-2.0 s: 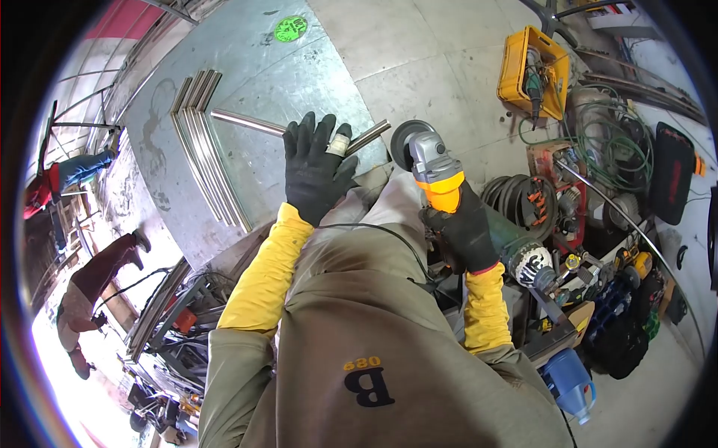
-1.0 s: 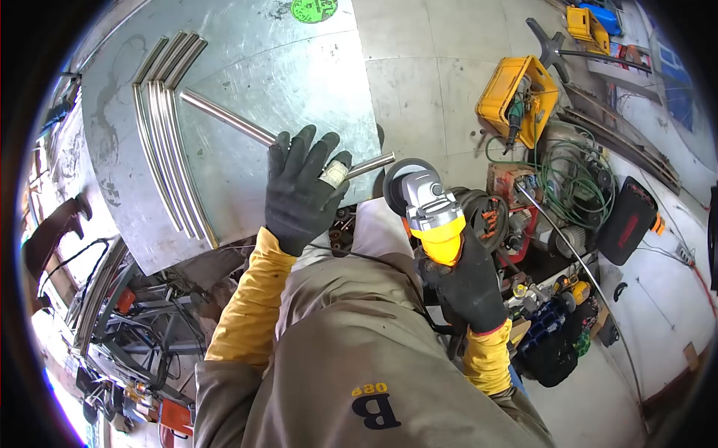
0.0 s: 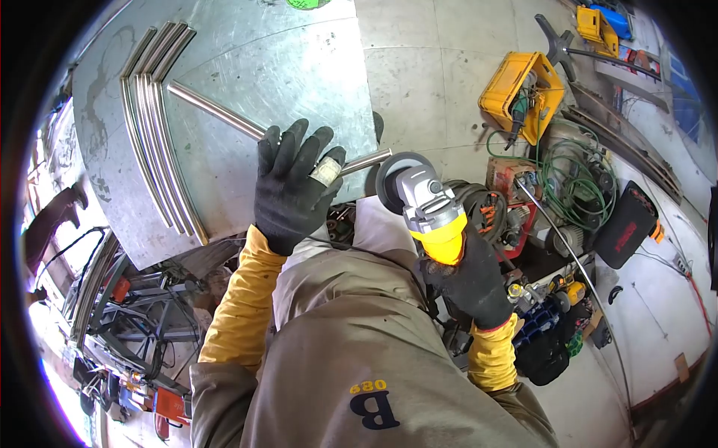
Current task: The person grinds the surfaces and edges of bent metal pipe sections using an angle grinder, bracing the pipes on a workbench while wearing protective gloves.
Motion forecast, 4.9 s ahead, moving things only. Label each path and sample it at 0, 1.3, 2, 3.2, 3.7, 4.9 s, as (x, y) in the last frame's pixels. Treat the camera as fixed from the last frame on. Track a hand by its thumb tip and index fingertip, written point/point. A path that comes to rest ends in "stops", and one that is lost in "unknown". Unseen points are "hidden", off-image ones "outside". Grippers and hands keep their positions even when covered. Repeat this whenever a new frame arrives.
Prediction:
yellow angle grinder: (438, 227) (428, 227) (435, 232) (436, 222) (427, 226) (450, 215)
bent steel pipe: (255, 131) (256, 130) (253, 131) (253, 131) (255, 131) (361, 181)
left hand: (335, 179)/(341, 151) (328, 178)/(338, 150) (332, 177)/(339, 151) (333, 178)/(339, 152) (328, 177)/(339, 151) (352, 195)/(354, 170)
right hand: (421, 262)/(443, 223) (415, 257)/(435, 218) (423, 271)/(444, 223) (423, 258)/(441, 215) (413, 250)/(433, 208) (440, 239)/(434, 222)

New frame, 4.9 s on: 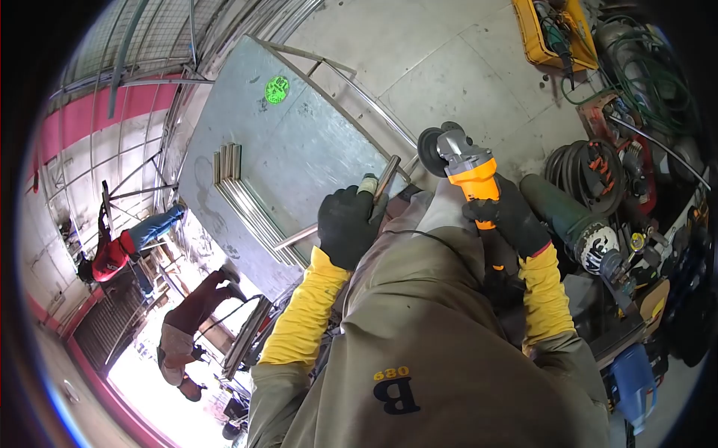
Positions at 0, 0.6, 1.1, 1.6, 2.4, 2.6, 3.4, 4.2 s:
yellow angle grinder: (473, 177) (463, 171) (452, 173) (451, 179) (470, 181) (467, 183) (469, 186) (448, 214)
bent steel pipe: (383, 185) (373, 172) (374, 171) (374, 170) (357, 186) (367, 194) (401, 211) (394, 216)
left hand: (381, 198)/(371, 179) (373, 185)/(366, 164) (373, 186)/(367, 156) (373, 184)/(366, 156) (367, 190)/(360, 185) (376, 200)/(363, 196) (404, 220)/(389, 203) (400, 225)/(386, 214)
right hand: (469, 203)/(466, 191) (457, 197)/(454, 178) (446, 200)/(441, 181) (445, 209)/(442, 186) (467, 204)/(463, 188) (469, 204)/(463, 197) (467, 216)/(468, 195) (445, 250)/(452, 205)

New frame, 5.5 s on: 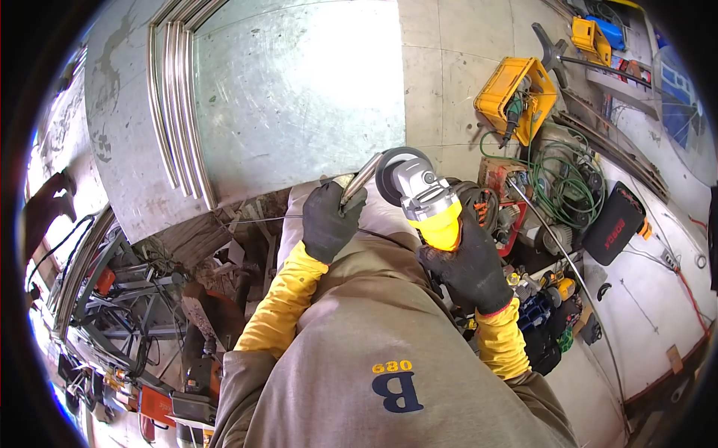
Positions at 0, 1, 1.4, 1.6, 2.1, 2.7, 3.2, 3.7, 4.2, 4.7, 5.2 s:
yellow angle grinder: (435, 215) (440, 221) (437, 218) (437, 219) (440, 219) (466, 204) (477, 207) (461, 191) (463, 187) (464, 183) (463, 179)
bent steel pipe: (357, 181) (363, 183) (356, 181) (356, 181) (356, 180) (345, 171) (365, 145) (378, 130) (375, 141) stops
left hand: (362, 196)/(352, 183) (363, 191)/(352, 177) (361, 195)/(353, 188) (361, 194)/(351, 195) (361, 192)/(351, 193) (357, 187)/(350, 155) (369, 160)/(365, 132) (373, 137)/(366, 133) (374, 153)/(368, 138) stops
right hand: (421, 251)/(441, 210) (428, 254)/(444, 215) (424, 250)/(438, 210) (426, 250)/(440, 212) (427, 249)/(443, 208) (453, 236)/(465, 205) (455, 239)/(469, 208) (450, 219)/(453, 201) (459, 220)/(454, 189) stops

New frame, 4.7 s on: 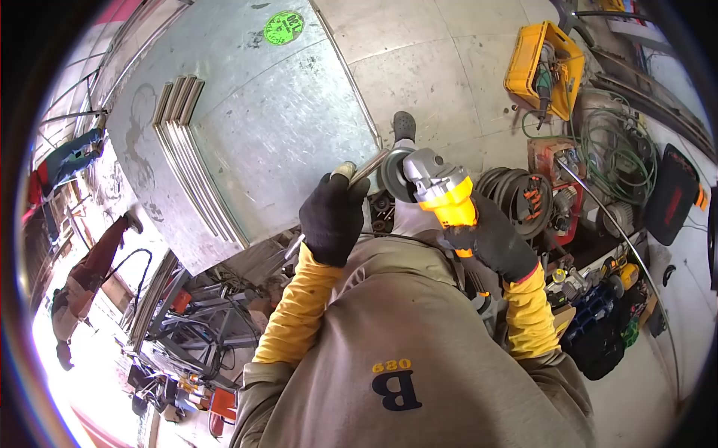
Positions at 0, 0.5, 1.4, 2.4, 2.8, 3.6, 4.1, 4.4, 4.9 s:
yellow angle grinder: (448, 197) (446, 193) (446, 205) (443, 204) (441, 201) (445, 206) (429, 195) (430, 207) (438, 207)
bent steel pipe: (360, 174) (359, 174) (355, 168) (356, 164) (356, 163) (307, 241) stops
left hand: (360, 182)/(350, 170) (359, 183)/(352, 169) (352, 179)/(346, 168) (345, 172)/(345, 172) (339, 187)/(344, 181) (333, 150)/(340, 176) stops
right hand: (441, 238)/(439, 205) (442, 233)/(438, 200) (441, 243)/(439, 208) (435, 243)/(439, 198) (432, 242)/(437, 199) (434, 246)/(443, 203) (421, 235)/(427, 195) (423, 243)/(431, 200) (433, 244)/(439, 208)

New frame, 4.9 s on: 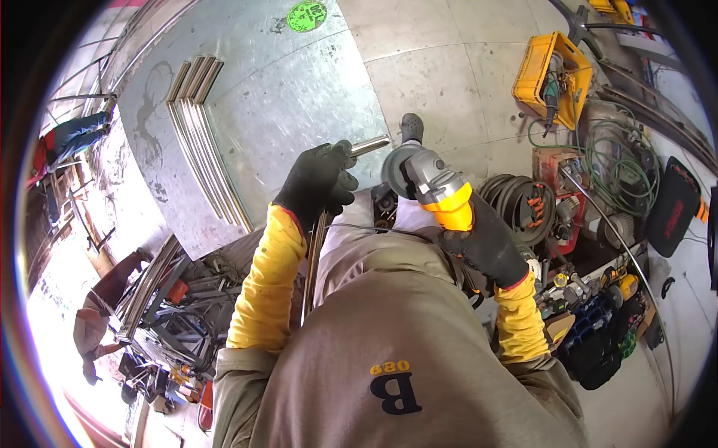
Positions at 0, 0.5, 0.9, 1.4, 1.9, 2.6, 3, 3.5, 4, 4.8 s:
yellow angle grinder: (448, 198) (481, 183) (479, 187) (474, 178) (461, 194) (468, 189) (472, 190) (463, 205) (451, 200) (446, 197)
bent steel pipe: (317, 230) (322, 101) (287, 122) (294, 135) (291, 176) (280, 198) (293, 183) (324, 204) (329, 203) (331, 203)
left hand: (346, 140)/(354, 165) (318, 102)/(317, 105) (282, 172)/(267, 140) (270, 220)/(276, 207) (265, 271)/(255, 241) (206, 267)/(182, 231) (226, 221)/(232, 207) (308, 291)/(311, 283) (316, 292)/(317, 289) (317, 295)/(320, 290)
right hand: (441, 235)/(449, 200) (463, 218)/(474, 192) (464, 220)/(469, 199) (459, 205)/(461, 187) (440, 225)/(449, 204) (449, 218)/(455, 194) (451, 219)/(455, 201) (445, 233)/(452, 211) (433, 235)/(447, 208) (432, 233)/(449, 204)

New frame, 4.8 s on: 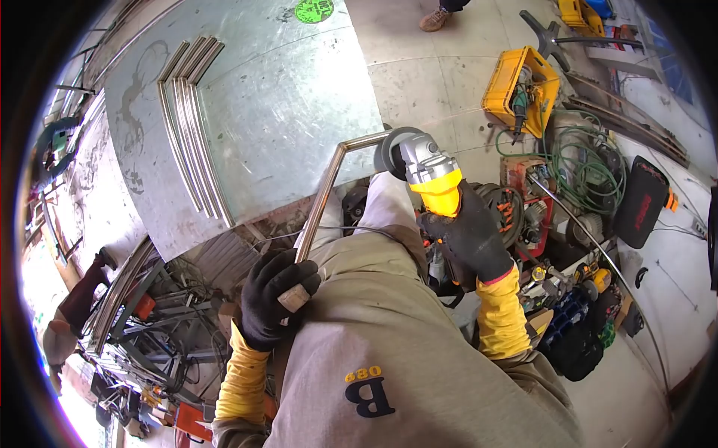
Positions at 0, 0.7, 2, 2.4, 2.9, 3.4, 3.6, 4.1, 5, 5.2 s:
yellow angle grinder: (438, 185) (436, 189) (452, 164) (444, 147) (439, 144) (439, 151) (444, 151) (460, 166) (439, 168) (436, 168)
bent steel pipe: (325, 188) (317, 184) (296, 148) (312, 146) (311, 148) (312, 145) (308, 143) (268, 162) (267, 149) (269, 150)
left hand: (308, 288)/(314, 279) (287, 281)/(295, 260) (243, 256)/(243, 223) (277, 254)/(275, 221) (286, 251)/(284, 223) (277, 256)/(273, 222) (268, 248)/(261, 217) (200, 238)/(192, 225) (196, 214)/(179, 208) (196, 213)/(179, 210)
right hand: (426, 219)/(440, 192) (423, 222)/(435, 192) (451, 180)/(437, 175) (452, 153)/(430, 155) (446, 154)/(427, 157) (441, 162)/(425, 161) (448, 163)/(430, 162) (460, 184)/(444, 176) (437, 193)/(427, 170) (430, 203)/(423, 172)

